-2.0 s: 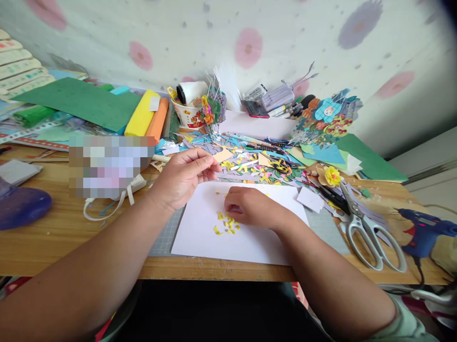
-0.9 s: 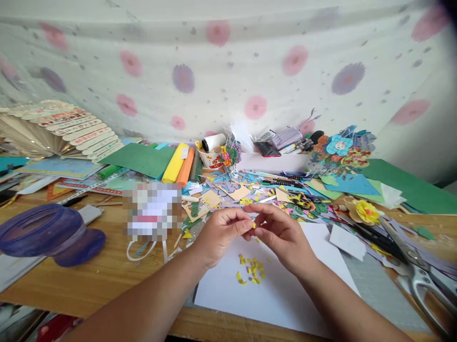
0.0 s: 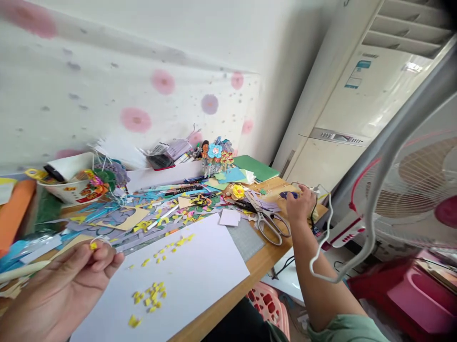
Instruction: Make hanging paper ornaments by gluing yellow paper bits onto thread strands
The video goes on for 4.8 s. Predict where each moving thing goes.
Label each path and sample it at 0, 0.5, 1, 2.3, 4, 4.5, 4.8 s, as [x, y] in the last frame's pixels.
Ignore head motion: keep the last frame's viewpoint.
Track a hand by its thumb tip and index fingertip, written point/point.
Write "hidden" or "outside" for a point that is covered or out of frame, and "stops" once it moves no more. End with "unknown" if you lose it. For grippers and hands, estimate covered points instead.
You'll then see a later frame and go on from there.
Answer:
blue hot glue gun: [291, 196] [247, 188] [157, 230] [150, 249] hidden [274, 199] [274, 199]
thin white thread strand: hidden hidden hidden hidden [83, 248] [91, 258] [100, 258]
small yellow paper bit: [91, 260] [66, 258] [60, 255] [66, 255] [72, 254] [82, 263] [93, 264]
right hand: [292, 192]/[298, 185] [237, 195]/[238, 193] [140, 254]/[145, 248] [144, 262]/[137, 253] unknown

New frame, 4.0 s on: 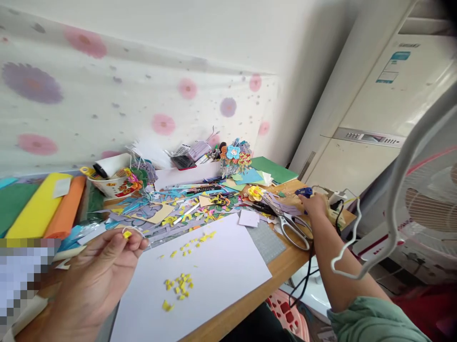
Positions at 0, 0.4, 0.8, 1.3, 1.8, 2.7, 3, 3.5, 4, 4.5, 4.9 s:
thin white thread strand: [134, 231] [141, 239] [146, 241] [154, 242] [150, 248] [149, 249] [148, 248] [146, 247] [145, 248] [143, 246] [150, 238]
small yellow paper bit: [127, 235] [135, 243] [142, 246] [150, 242] [146, 240] [145, 239] [144, 240] [144, 240] [144, 241] hidden hidden
left hand: [128, 236]/[124, 238] [132, 243]/[134, 245] [138, 245]/[141, 247] [146, 240]/[149, 243] [142, 239]/[145, 242] [142, 237]/[144, 241] [142, 237]/[144, 243] [140, 238]/[142, 245] [141, 238]/[139, 251] [143, 238]/[146, 243] [148, 240]/[152, 239]

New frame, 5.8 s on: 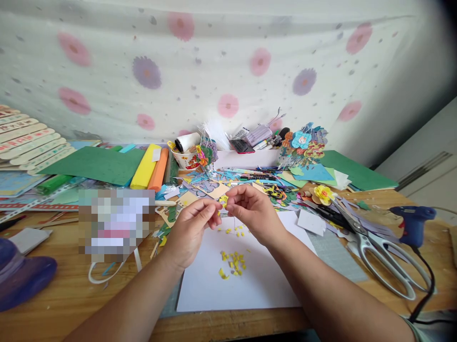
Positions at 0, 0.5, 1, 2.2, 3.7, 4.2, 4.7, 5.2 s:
thin white thread strand: [222, 205] [223, 208] [223, 209] [228, 211] [224, 222] [222, 225] [224, 228] [223, 222]
small yellow paper bit: hidden hidden hidden hidden hidden hidden [242, 258] [225, 217]
left hand: [215, 204]/[221, 208] [224, 211]/[223, 218] [226, 215]/[224, 220] [226, 214]/[228, 222] [229, 218]/[226, 221] [227, 217]/[223, 219] [229, 218]/[226, 224] [227, 214]/[225, 221]
right hand: [226, 209]/[228, 197] [227, 215]/[225, 200] [227, 213]/[223, 202] [235, 208]/[231, 198] [248, 221]/[240, 216] [242, 261]/[237, 266] [245, 258]/[243, 264] [232, 221]/[230, 225]

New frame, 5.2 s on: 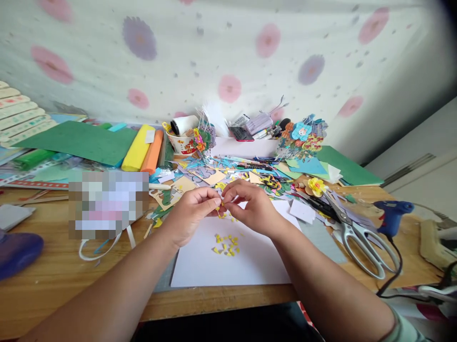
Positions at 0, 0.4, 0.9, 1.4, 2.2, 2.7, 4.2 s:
blue hot glue gun: [393, 214] [393, 214] [393, 214] [393, 214] [396, 208] hidden [259, 220]
thin white thread strand: [219, 206] [220, 211] [219, 204] [218, 201] [218, 192] [219, 194] [211, 189]
left hand: [223, 199]/[221, 206] [226, 202]/[225, 206] [221, 199]/[218, 201] [220, 198]/[218, 201] [220, 193]/[216, 193] [221, 196]/[215, 195] [213, 193]/[211, 194]
right hand: [228, 206]/[226, 210] [228, 203]/[227, 207] [228, 205]/[222, 204] [230, 203]/[221, 207] [409, 215]/[420, 217] unknown

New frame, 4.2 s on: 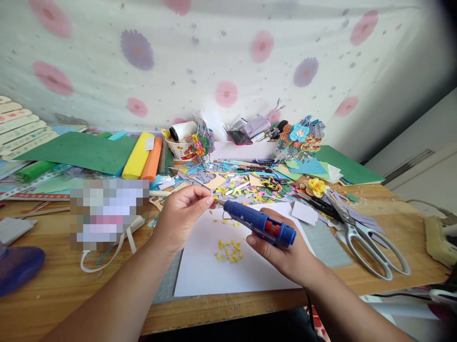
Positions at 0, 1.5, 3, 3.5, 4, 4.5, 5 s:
blue hot glue gun: [261, 223] [266, 227] [266, 242] [435, 210] [417, 215] [400, 215] [400, 215]
thin white thread strand: [212, 194] [216, 196] [211, 199] [216, 193] [215, 195] [214, 197] [219, 203]
right hand: [247, 237]/[262, 241] [250, 238]/[265, 244] [256, 251]/[269, 252] [396, 206]/[398, 210] [398, 204]/[404, 201] [221, 204]/[213, 191] [227, 200]/[229, 201]

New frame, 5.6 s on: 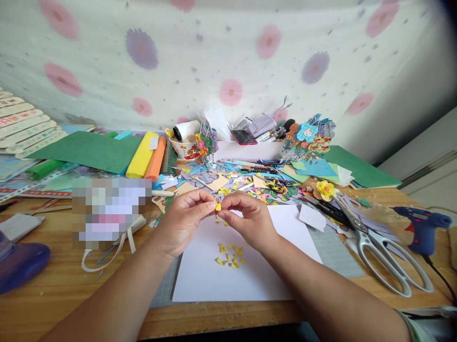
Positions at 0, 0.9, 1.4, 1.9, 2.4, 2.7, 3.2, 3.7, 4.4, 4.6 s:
right hand: [218, 213]/[221, 212] [230, 208]/[230, 207] [226, 209]/[225, 212] [221, 209]/[223, 210] [228, 210]/[220, 211] [229, 209]/[223, 213] [231, 207]/[228, 215] [228, 209]/[226, 217] [225, 210]/[226, 217] [224, 212]/[223, 218]

